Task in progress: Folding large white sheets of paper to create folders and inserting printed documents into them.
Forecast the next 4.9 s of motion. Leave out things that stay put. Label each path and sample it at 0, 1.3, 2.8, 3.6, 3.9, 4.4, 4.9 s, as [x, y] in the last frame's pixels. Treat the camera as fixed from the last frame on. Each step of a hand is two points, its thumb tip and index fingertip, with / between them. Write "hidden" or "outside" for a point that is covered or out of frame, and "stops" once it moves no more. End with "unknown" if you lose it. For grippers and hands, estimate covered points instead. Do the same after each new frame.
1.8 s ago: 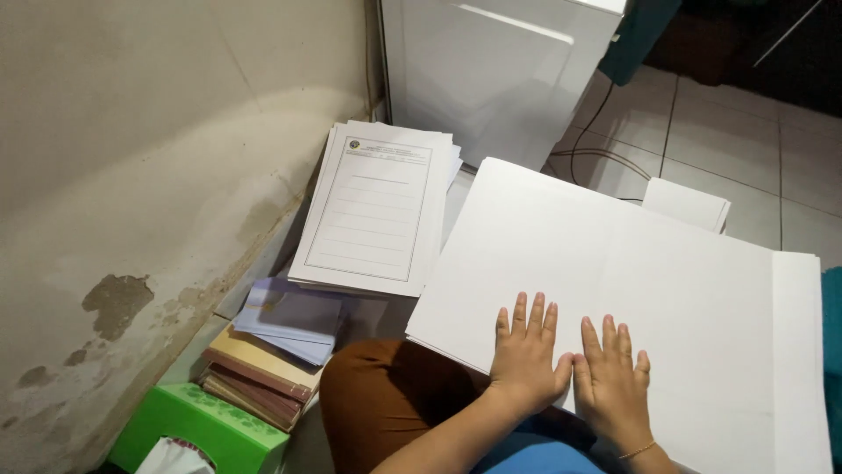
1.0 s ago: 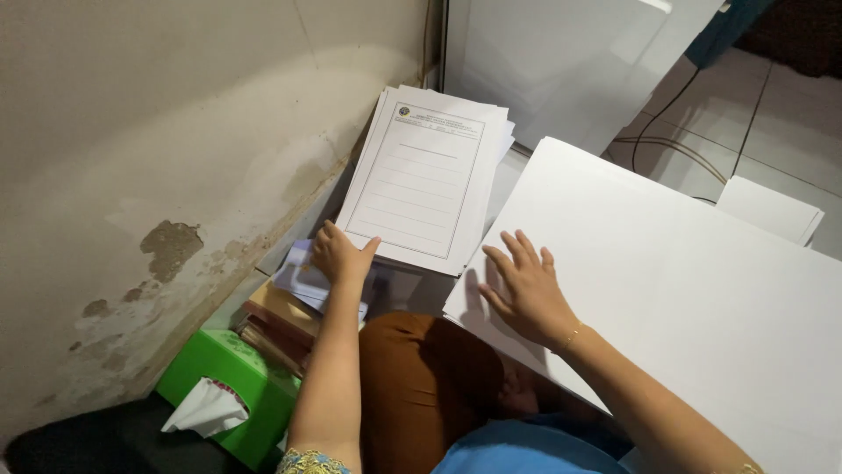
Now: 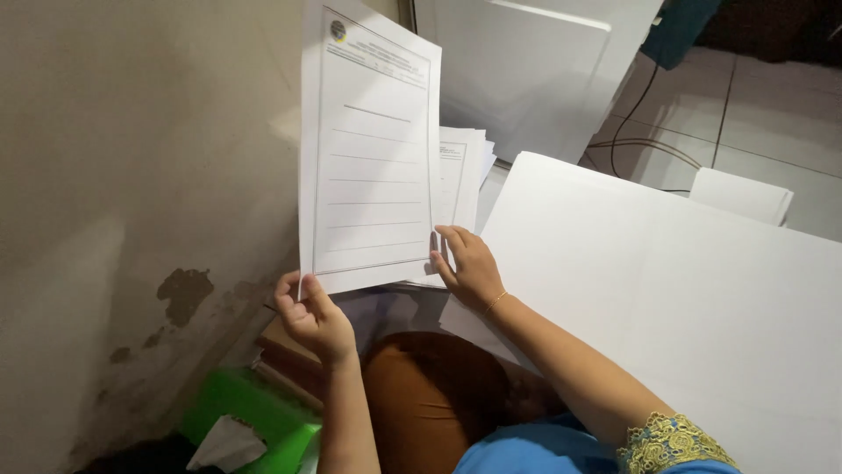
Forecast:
printed letterhead sheet: [372, 151] [762, 347] [778, 355] [762, 318] [682, 261] [602, 283] hidden
large white paper folder sheet: [658, 303] [658, 303] [658, 303] [658, 303] [658, 303] [702, 321] [691, 315]
left hand: [308, 276]/[300, 275] [661, 429]/[628, 394] [676, 436]/[635, 401] [655, 392]/[636, 397] [636, 393]/[621, 407] [602, 378]/[598, 397] [710, 387]/[689, 353]
right hand: [434, 253]/[436, 227] outside outside outside outside outside outside

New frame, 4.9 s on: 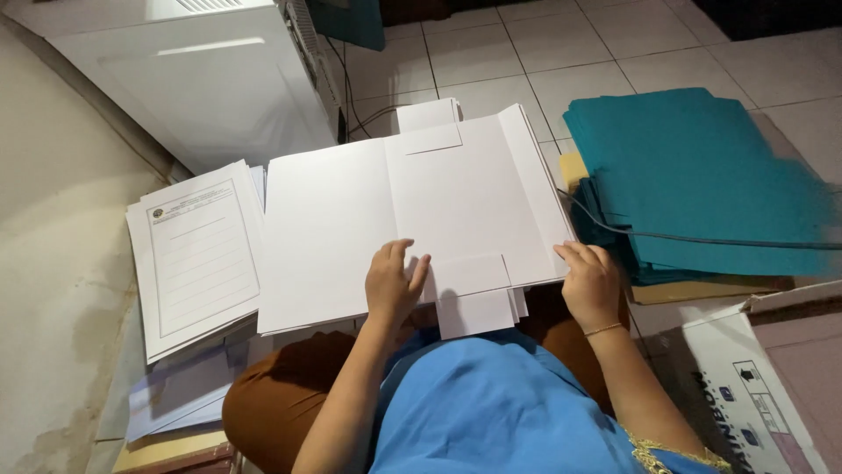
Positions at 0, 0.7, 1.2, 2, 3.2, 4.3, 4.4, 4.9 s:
left hand: [427, 256]/[411, 243] [435, 256]/[406, 230] [433, 258]/[403, 230] [438, 264]/[405, 229] [453, 318]/[444, 245] [425, 254]/[405, 231] stops
right hand: [571, 264]/[555, 248] [479, 160]/[508, 141] [479, 163]/[499, 142] [485, 294]/[501, 232] [477, 202]/[503, 172] [473, 274]/[503, 239] [455, 280]/[479, 243] [466, 287]/[480, 251]

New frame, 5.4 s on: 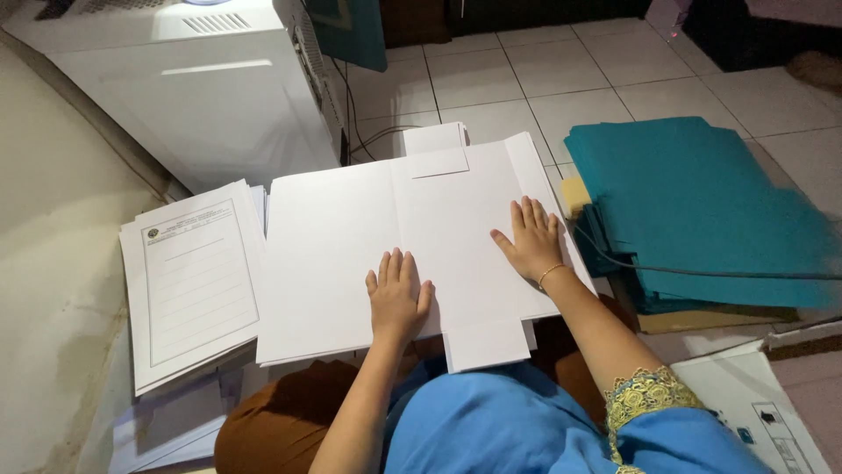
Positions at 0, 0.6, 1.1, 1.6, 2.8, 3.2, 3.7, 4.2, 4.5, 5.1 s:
right hand: [491, 230]/[513, 204] [479, 183]/[499, 163] [489, 292]/[516, 261] [435, 331]/[440, 288] [476, 184]/[498, 163] [498, 258]/[520, 231] [435, 323]/[455, 277] [496, 295]/[515, 261] [504, 240]/[524, 213] [477, 173]/[498, 155]

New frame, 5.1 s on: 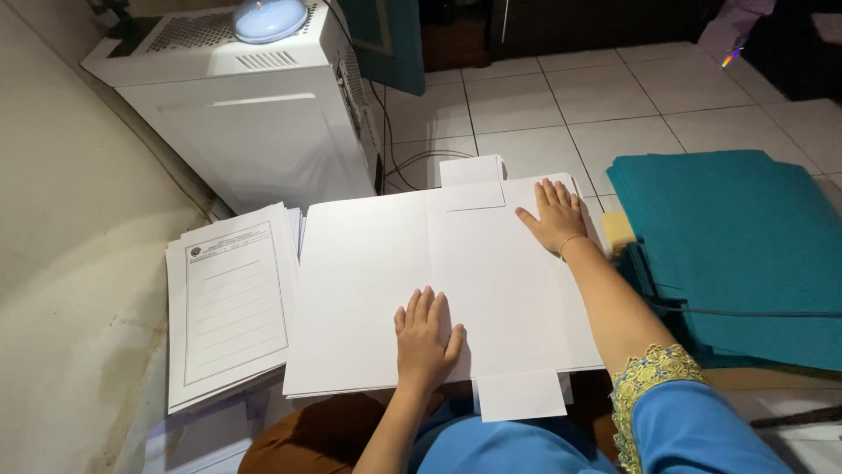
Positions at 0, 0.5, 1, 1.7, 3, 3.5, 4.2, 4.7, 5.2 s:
left hand: [460, 327]/[442, 297] [459, 322]/[441, 293] [457, 320]/[443, 290] [477, 285]/[442, 251] [473, 193]/[442, 176] [489, 188]/[481, 165] [475, 313]/[439, 281] [477, 327]/[441, 289] [456, 201]/[419, 187]
right hand: [515, 206]/[538, 186] [535, 301]/[558, 272] [458, 381]/[459, 331] [516, 391]/[542, 327] [511, 398]/[543, 332] [512, 396]/[539, 331] stops

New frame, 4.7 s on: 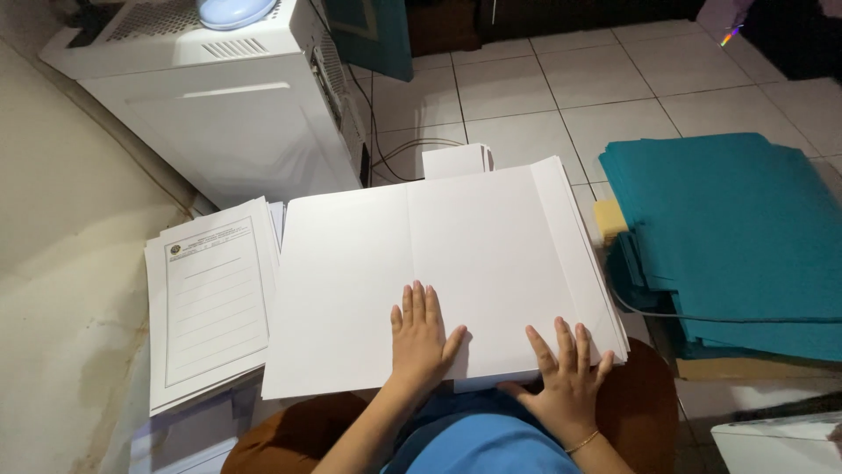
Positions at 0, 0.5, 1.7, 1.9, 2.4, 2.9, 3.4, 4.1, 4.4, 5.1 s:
left hand: [463, 328]/[427, 289] [444, 198]/[405, 184] [459, 327]/[421, 291] [454, 359]/[421, 319] [453, 291]/[414, 256] [491, 201]/[450, 177] [452, 209]/[429, 178] [454, 335]/[417, 296] [454, 350]/[420, 310] [445, 196]/[403, 183]

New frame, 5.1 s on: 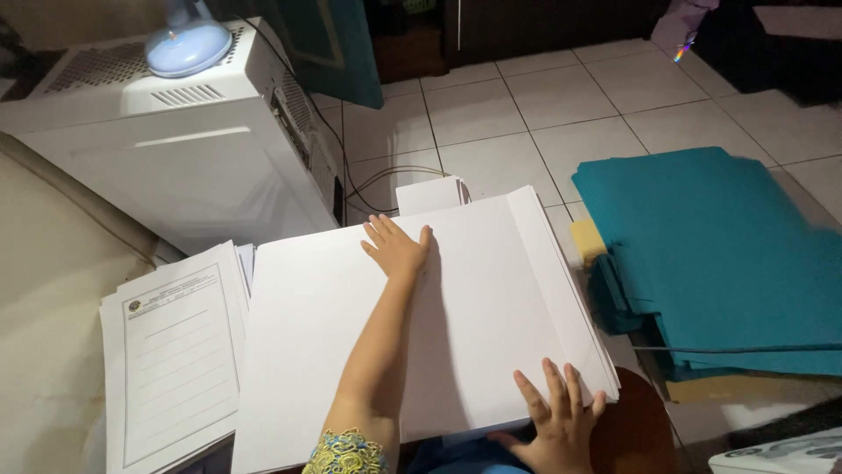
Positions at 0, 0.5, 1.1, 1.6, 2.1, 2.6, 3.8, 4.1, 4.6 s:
left hand: [425, 229]/[381, 218] [457, 242]/[435, 206] [444, 339]/[400, 306] [445, 406]/[402, 364] [426, 256]/[386, 235] [489, 256]/[476, 214] [417, 390]/[378, 351] [322, 403]/[273, 380] [421, 415]/[406, 370]
right hand: [488, 438]/[515, 375] [485, 438]/[514, 373] [485, 438]/[515, 375] [485, 442]/[517, 375] [485, 440]/[516, 374] [482, 443]/[512, 376] [493, 441]/[515, 374] [532, 400]/[562, 356] [429, 403]/[418, 365]

